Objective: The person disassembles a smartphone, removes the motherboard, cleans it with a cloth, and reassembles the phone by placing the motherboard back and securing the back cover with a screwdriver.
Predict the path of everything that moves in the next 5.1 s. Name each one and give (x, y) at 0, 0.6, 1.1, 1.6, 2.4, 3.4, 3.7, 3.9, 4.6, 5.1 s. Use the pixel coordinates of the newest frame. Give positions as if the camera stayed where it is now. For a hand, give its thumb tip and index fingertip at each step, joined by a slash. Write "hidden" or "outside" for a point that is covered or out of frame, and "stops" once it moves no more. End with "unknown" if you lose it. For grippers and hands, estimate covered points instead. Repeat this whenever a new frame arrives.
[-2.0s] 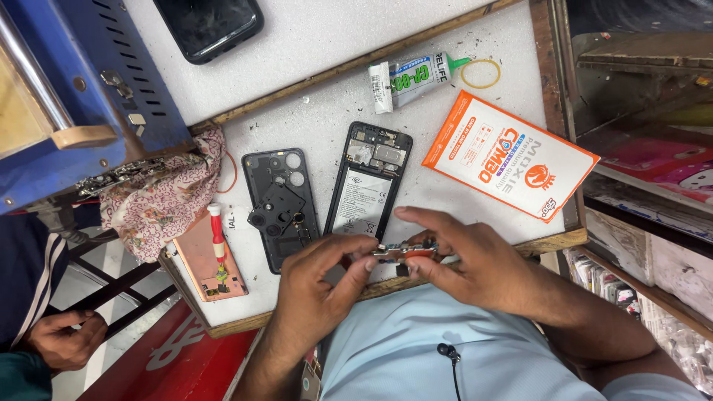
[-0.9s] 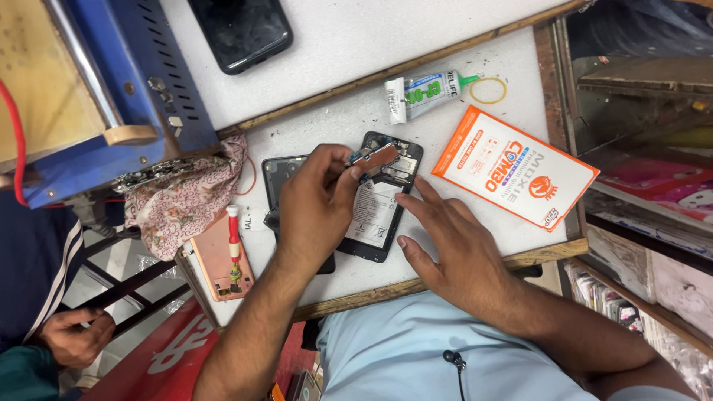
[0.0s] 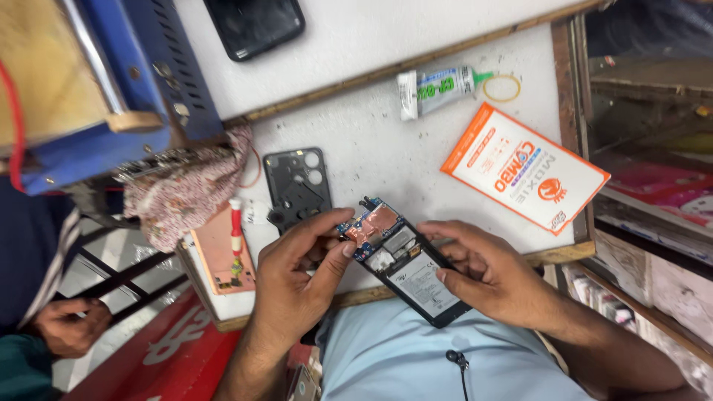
blue motherboard with copper shield: (369, 226) (390, 229) (397, 231) (405, 239) (419, 241) stops
left hand: (351, 246)/(348, 211) (371, 245)/(373, 221) (372, 250)/(386, 217) (370, 246)/(377, 224) (402, 260)/(395, 208) (431, 271)/(408, 208) (436, 260)/(410, 206) (435, 258)/(410, 207) (433, 268)/(413, 217) (429, 264)/(414, 213)
right hand: (442, 276)/(424, 225) (433, 271)/(434, 211) (437, 272)/(431, 203) (447, 250)/(432, 211) (445, 236)/(433, 230) (448, 242)/(436, 231) (449, 242)/(436, 228) (448, 242)/(435, 228) (456, 240)/(436, 229) (458, 239)/(434, 228)

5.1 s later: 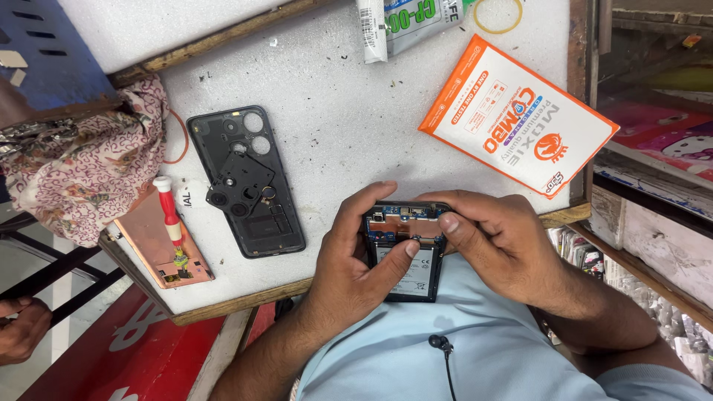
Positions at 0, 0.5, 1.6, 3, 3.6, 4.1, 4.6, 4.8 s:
blue motherboard with copper shield: (405, 224) (395, 221) (389, 239) (403, 256) (405, 257) (406, 258) (396, 244) (398, 248)
open smartphone body with battery: (405, 252) (397, 255) (401, 282) (417, 286) (416, 287) (411, 292) (401, 285) (402, 286)
left hand: (412, 247)/(393, 187) (407, 241)/(389, 199) (401, 256)/(379, 211) (416, 269)/(396, 217) (415, 273)/(398, 226) (419, 276)/(402, 227) (397, 283)/(365, 203) (394, 287)/(368, 211)
right hand: (447, 218)/(417, 204) (448, 237)/(415, 192) (438, 275)/(417, 200) (434, 284)/(425, 224) (437, 291)/(425, 226) (435, 282)/(422, 230) (439, 261)/(426, 214) (440, 263)/(428, 216)

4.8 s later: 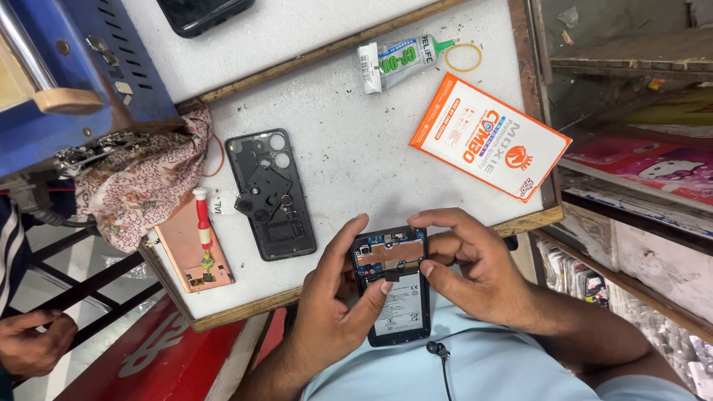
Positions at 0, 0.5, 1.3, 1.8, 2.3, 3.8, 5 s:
blue motherboard with copper shield: (389, 252) (391, 243) (417, 176) (390, 176) (381, 184) (353, 162) (353, 162)
open smartphone body with battery: (393, 286) (391, 274) (398, 217) (380, 214) (383, 226) (359, 198) (359, 198)
black plastic motherboard cover: (263, 195) (263, 195) (263, 195) (254, 208) (245, 261) (205, 191) (205, 191)
left hand: (386, 287)/(363, 220) (384, 275)/(368, 214) (276, 256)/(262, 233) (254, 238)/(227, 207) (254, 268)/(250, 232) (271, 211)/(263, 204) (319, 213)/(325, 184)
right hand: (428, 266)/(414, 223) (427, 256)/(418, 213) (416, 197)/(423, 157) (400, 197)/(401, 153) (402, 197)/(396, 149) (389, 217)/(373, 186) (377, 215)/(362, 178)

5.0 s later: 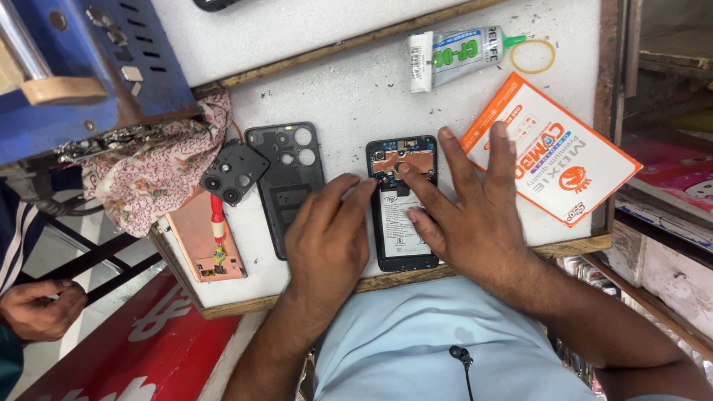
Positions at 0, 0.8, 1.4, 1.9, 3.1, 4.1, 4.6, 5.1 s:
black plastic motherboard cover: (234, 172) (234, 172) (234, 172) (234, 172) (234, 172) (234, 172) (233, 176) (243, 196)
small round fingerprint sensor with flex cable: hidden (400, 187) (401, 185) (400, 185) (385, 164) stops
left hand: (355, 207)/(368, 178) (361, 202)/(384, 166) (362, 204)/(384, 175) (369, 207)/(383, 174) (444, 243)/(423, 187) (237, 253)/(220, 243) (245, 209)/(214, 170) (233, 213)/(240, 194)
right hand: (412, 212)/(403, 173) (409, 212)/(406, 168) (410, 211)/(405, 172) (411, 211)/(406, 176) (541, 198)/(528, 200) (500, 211)/(493, 197) (474, 207)/(460, 196) (475, 208)/(457, 201)

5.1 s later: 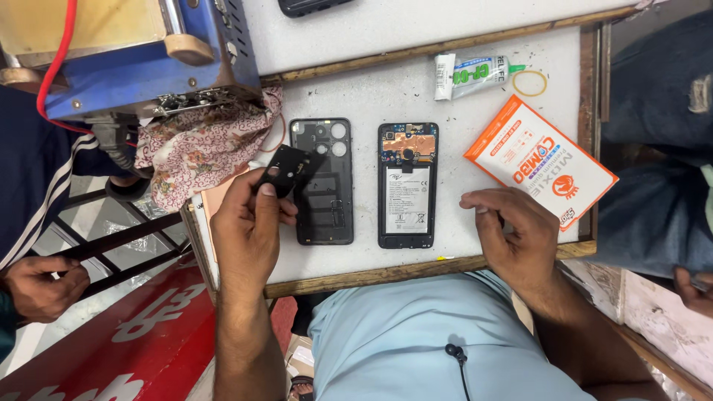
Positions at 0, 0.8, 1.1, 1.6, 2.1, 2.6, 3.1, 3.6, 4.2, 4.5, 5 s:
black plastic motherboard cover: (285, 170) (402, 236) (392, 224) (425, 254) (421, 153) (428, 145) (422, 144) (417, 145) (415, 147) (414, 151) (416, 141)
left hand: (272, 186)/(280, 171) (366, 248)/(378, 239) (362, 233)/(379, 233) (393, 277)/(402, 259) (400, 184)/(401, 153) (400, 174)/(405, 139) (398, 168)/(406, 135) (393, 167)/(404, 133) (386, 168)/(403, 138) (386, 168)/(402, 141) (390, 175)/(405, 136)
right hand: (488, 204)/(472, 196) (414, 224)/(408, 212) (432, 219)/(417, 201) (441, 240)/(438, 234) (514, 195)/(521, 190) (453, 179)/(455, 144) (436, 175)/(444, 136) (434, 171)/(438, 136) (432, 171)/(432, 147) (430, 176)/(433, 139) (436, 159)/(433, 131)

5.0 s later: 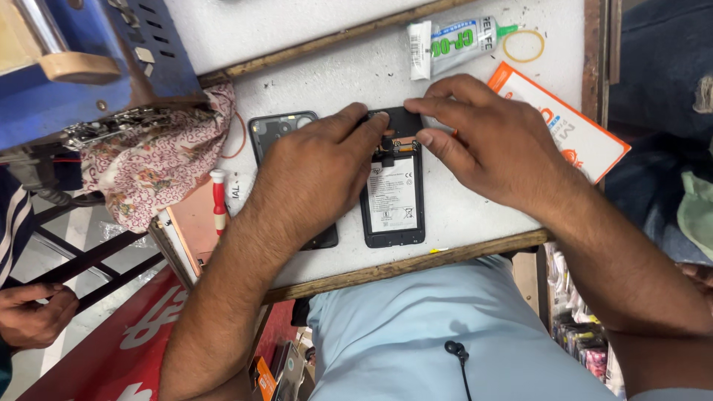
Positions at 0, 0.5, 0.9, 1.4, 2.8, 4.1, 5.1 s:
black plastic motherboard cover: (393, 125) (396, 128) (401, 131) (388, 123) (379, 116) (414, 202) (504, 123)
left hand: (368, 167)/(380, 120) (368, 160)/(384, 116) (369, 167)/(386, 121) (382, 170)/(411, 130) (397, 187)/(377, 174) (321, 216)/(312, 191) (434, 226)/(396, 186)
right hand: (419, 144)/(414, 108) (421, 151)/(415, 113) (426, 133)/(418, 112) (417, 122)/(420, 95) (398, 158)/(349, 112) (456, 180)/(394, 195) (526, 138)/(488, 109)

